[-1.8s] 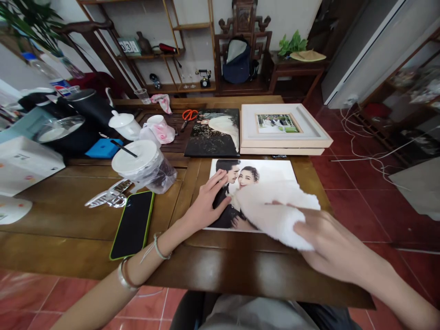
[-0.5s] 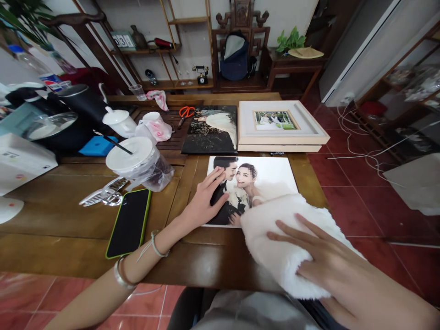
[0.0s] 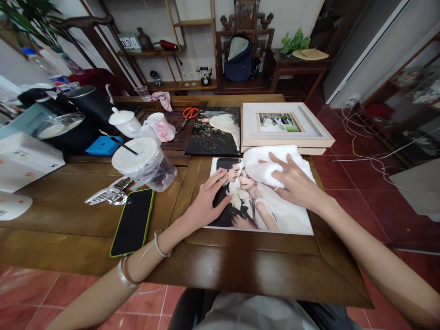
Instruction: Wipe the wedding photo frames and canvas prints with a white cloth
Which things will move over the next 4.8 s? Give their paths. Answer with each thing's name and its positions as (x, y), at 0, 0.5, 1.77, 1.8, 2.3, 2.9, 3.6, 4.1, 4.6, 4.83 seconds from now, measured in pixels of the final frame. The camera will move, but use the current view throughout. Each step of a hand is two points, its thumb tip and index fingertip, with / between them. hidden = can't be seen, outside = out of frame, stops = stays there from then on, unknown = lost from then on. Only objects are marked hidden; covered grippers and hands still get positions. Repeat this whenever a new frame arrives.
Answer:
white cloth: (275, 167) (287, 222) (278, 229) (278, 237) (269, 174) (272, 206) (271, 179) (266, 197) (272, 216) (280, 178)
right hand: (279, 186)/(273, 189) (299, 261)/(284, 264) (284, 272)/(264, 272) (286, 279)/(265, 280) (270, 195)/(259, 192) (274, 243)/(253, 239) (274, 192)/(266, 195) (258, 229)/(246, 225) (301, 240)/(283, 240) (277, 192)/(265, 189)

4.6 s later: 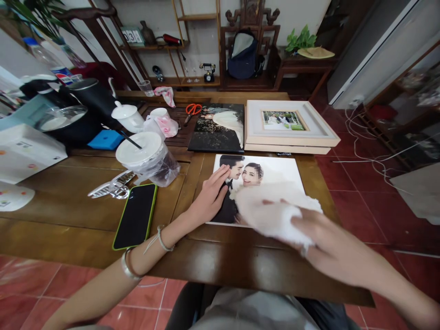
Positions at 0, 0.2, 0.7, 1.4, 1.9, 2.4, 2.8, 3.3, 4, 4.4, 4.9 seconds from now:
white cloth: (276, 213) (284, 175) (252, 219) (273, 172) (281, 175) (293, 165) (304, 157) (288, 171) (289, 188) (283, 170) (285, 231)
right hand: (305, 237)/(288, 237) (281, 189)/(269, 186) (267, 262)/(248, 262) (262, 164)/(272, 179) (274, 172)/(272, 177) unknown

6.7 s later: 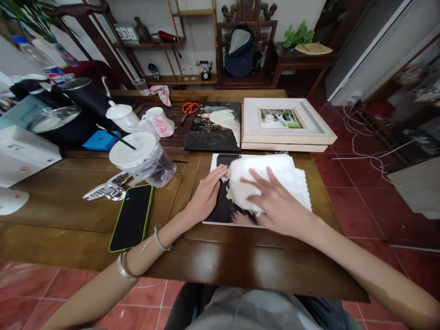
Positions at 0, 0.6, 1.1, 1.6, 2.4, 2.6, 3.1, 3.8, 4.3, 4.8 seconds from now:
white cloth: (268, 182) (264, 205) (282, 221) (248, 169) (288, 193) (272, 226) (257, 176) (255, 206) (303, 221) (427, 260)
white wedding portrait print with yellow stand: (254, 188) (254, 188) (254, 188) (254, 188) (254, 188) (254, 188) (253, 191) (256, 196) (287, 186) (328, 173)
left hand: (221, 182)/(231, 170) (224, 183)/(231, 170) (227, 188)/(234, 171) (227, 187)/(234, 174) (227, 187)/(235, 173) (227, 186)/(235, 173) (216, 177)/(223, 165) (194, 166)/(196, 162) (200, 172)/(203, 169) (235, 200)/(243, 195)
right hand: (259, 212)/(245, 205) (255, 246)/(238, 233) (307, 258)/(287, 262) (230, 161)/(235, 168) (291, 225)/(280, 227) (291, 266)/(276, 271) (244, 200)/(233, 192) (236, 233)/(234, 208) unknown

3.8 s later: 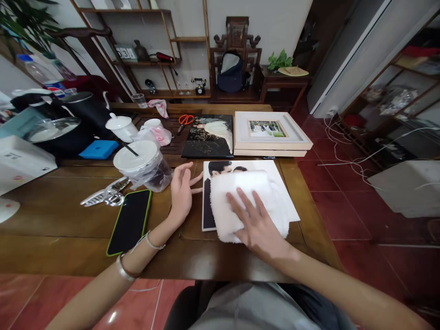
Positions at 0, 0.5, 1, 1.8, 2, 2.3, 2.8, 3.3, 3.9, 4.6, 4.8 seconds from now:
white cloth: (246, 204) (284, 210) (363, 224) (360, 188) (338, 187) (291, 200) (289, 197) (288, 193) (284, 178) (276, 171) (276, 170)
white wedding portrait print with yellow stand: (246, 192) (270, 182) (300, 169) (254, 197) (247, 201) (241, 200) (242, 193) stops
left hand: (192, 169)/(193, 166) (197, 174)/(200, 171) (229, 196)/(235, 193) (213, 176)/(215, 175) (213, 177)/(215, 178) (215, 176)/(216, 179) (223, 191)/(211, 180) (220, 188)/(219, 173) stops

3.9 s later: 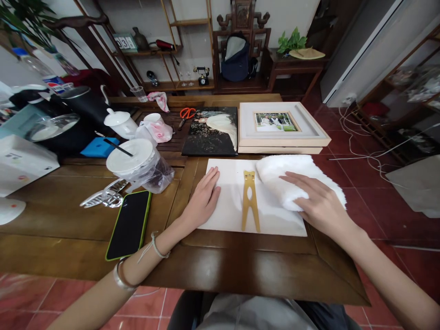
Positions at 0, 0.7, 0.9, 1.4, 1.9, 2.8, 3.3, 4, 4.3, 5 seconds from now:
white cloth: (296, 181) (287, 172) (287, 171) (307, 224) (293, 186) (293, 221) (275, 174) (275, 201) (264, 178) (263, 204)
right hand: (301, 197)/(300, 211) (286, 193)/(281, 194) (284, 191)/(279, 193) (313, 264)/(300, 265) (287, 199)/(277, 199) (311, 241)/(296, 244) (263, 193)/(253, 188) (284, 215)/(272, 217) (251, 193)/(240, 189) (264, 212)/(254, 214)

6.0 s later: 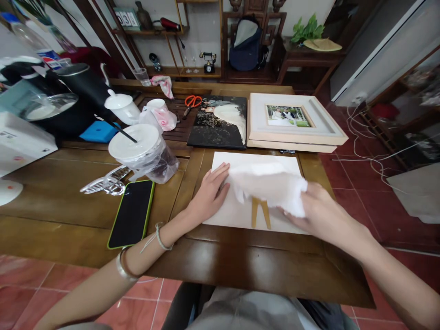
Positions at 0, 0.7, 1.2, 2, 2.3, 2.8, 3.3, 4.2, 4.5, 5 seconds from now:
white cloth: (268, 186) (290, 168) (296, 186) (307, 221) (304, 209) (298, 180) (298, 196) (296, 235) (299, 207) (280, 178)
right hand: (285, 205)/(279, 208) (295, 171)/(286, 171) unknown

